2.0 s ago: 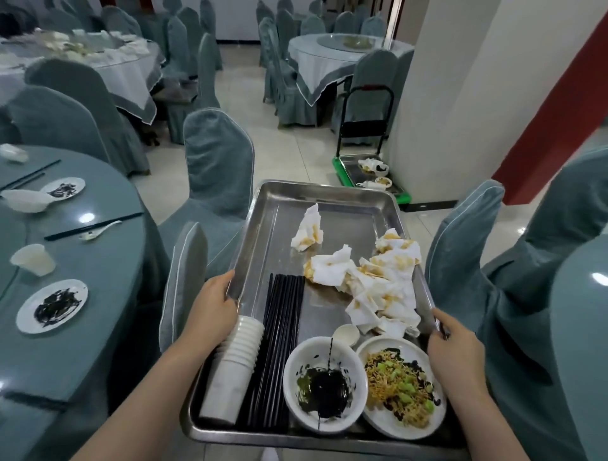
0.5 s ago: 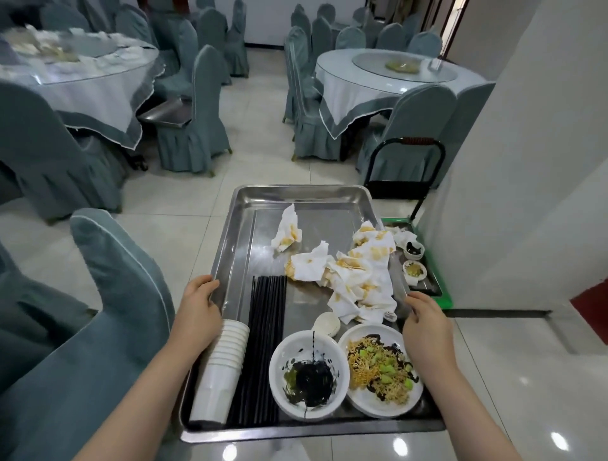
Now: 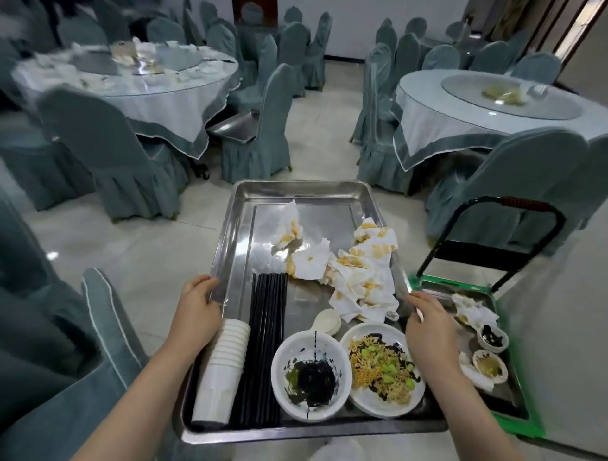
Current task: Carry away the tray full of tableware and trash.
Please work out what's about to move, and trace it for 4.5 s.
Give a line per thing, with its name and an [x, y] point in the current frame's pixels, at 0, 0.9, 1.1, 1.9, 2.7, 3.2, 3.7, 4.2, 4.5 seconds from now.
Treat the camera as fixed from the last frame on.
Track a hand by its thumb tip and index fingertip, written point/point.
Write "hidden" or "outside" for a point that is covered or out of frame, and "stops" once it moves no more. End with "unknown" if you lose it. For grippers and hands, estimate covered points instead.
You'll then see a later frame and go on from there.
metal tray of tableware and trash: [307, 290] [197, 168] [157, 152] [52, 107] outside outside outside outside outside
left hand: [207, 303]/[214, 280] [135, 202]/[128, 190] [95, 187]/[88, 175] [1, 138]/outside outside outside outside outside outside
right hand: [421, 316]/[407, 295] [261, 152]/[249, 149] [222, 137]/[210, 134] [111, 93]/[99, 92] [10, 75]/[0, 76] outside outside outside outside

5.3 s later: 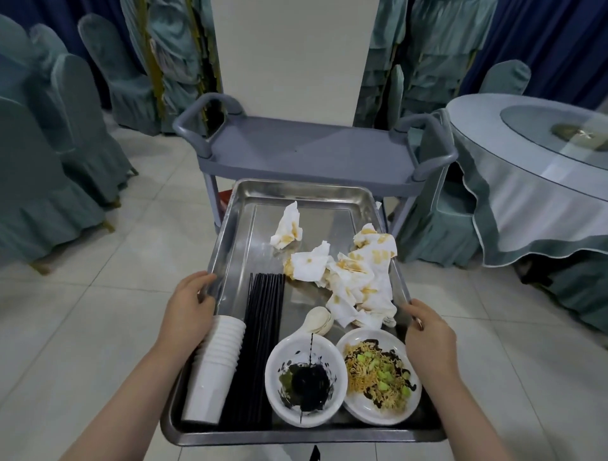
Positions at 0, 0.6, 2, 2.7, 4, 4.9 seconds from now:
metal tray of tableware and trash: [304, 291] [301, 204] [297, 151] [301, 142] [300, 132] [302, 129]
left hand: [201, 299]/[212, 276] [228, 205]/[236, 193] [270, 181]/[267, 169] [277, 181]/[272, 170] [297, 160]/[288, 166] [310, 159]/[302, 161]
right hand: [419, 326]/[402, 305] [382, 225]/[373, 213] [345, 145]/[337, 144] [309, 149]/[300, 144] [339, 175]/[339, 154] [349, 161]/[353, 146]

